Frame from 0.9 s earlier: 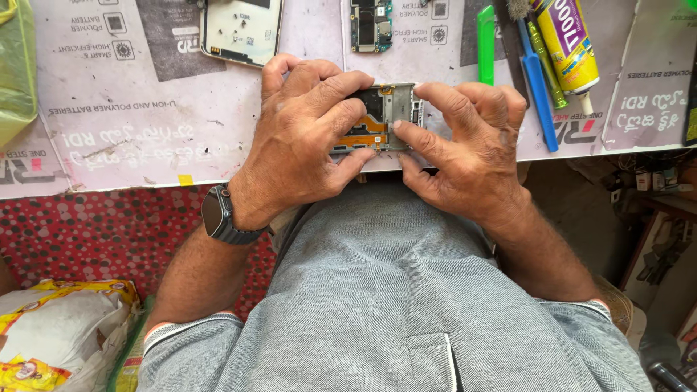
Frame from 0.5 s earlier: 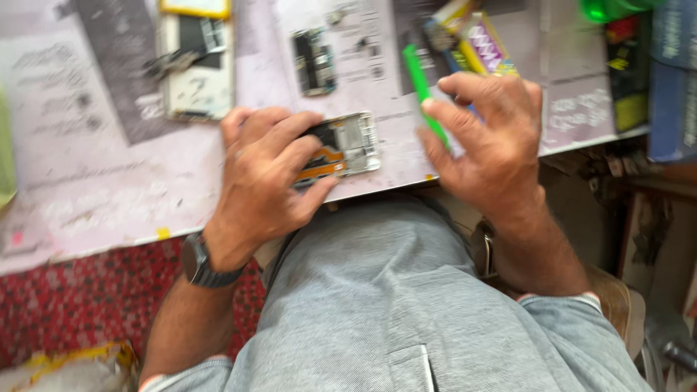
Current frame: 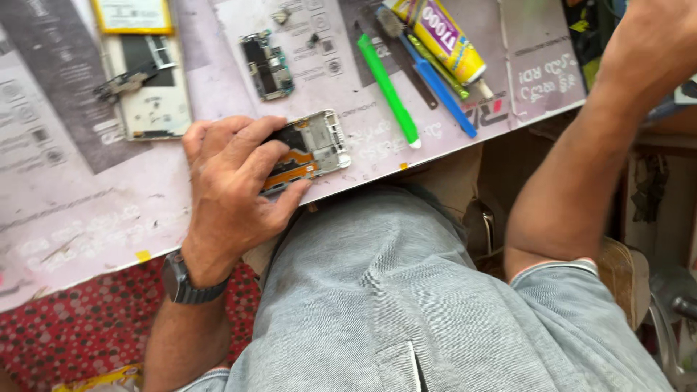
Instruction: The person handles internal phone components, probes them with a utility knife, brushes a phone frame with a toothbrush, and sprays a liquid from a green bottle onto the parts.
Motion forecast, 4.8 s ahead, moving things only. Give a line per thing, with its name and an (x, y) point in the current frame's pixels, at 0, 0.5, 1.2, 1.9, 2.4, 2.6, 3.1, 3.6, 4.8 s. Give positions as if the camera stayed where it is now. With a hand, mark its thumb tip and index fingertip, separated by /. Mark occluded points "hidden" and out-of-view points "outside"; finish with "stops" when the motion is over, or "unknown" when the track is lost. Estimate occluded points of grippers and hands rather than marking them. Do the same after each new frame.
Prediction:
green spray bottle: (525, 6) (509, 30) (404, 123) (401, 125) (395, 123) stops
phone frame with orange flex cable: (298, 151) (284, 165) (268, 163) (265, 167) (272, 160) (271, 157) (274, 159) (265, 161) (269, 167)
left hand: (303, 183)/(285, 154) (298, 195)/(275, 170) (281, 194)/(258, 169) (282, 200)/(259, 169) (286, 195)/(262, 162) (285, 190)/(264, 158) (290, 187)/(263, 154) (289, 198)/(253, 157) (286, 191)/(260, 168)
right hand: outside/(652, 6) outside (353, 174)/(433, 84) (355, 154)/(419, 85) (509, 64)/(530, 44) (460, 84)/(466, 74) (455, 116)/(469, 80) (364, 183)/(455, 72) (432, 207)/(498, 195)

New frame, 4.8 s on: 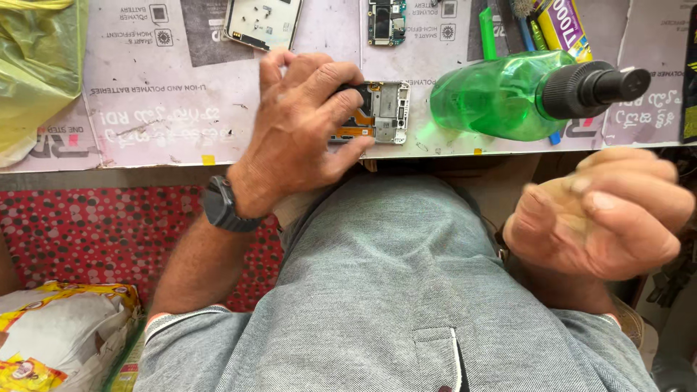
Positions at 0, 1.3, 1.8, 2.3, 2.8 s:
green spray bottle: (517, 96) (520, 82) (526, 179) (493, 226) (431, 195)
left hand: (367, 142)/(355, 109) (365, 119)/(359, 121) (366, 117)/(359, 121) (369, 122)/(362, 124) (365, 120)/(356, 122)
right hand: (524, 191)/(607, 194) (444, 102)/(609, 48) (553, 214)/(556, 52) (537, 233)/(473, 115) (407, 197)/(442, 111)

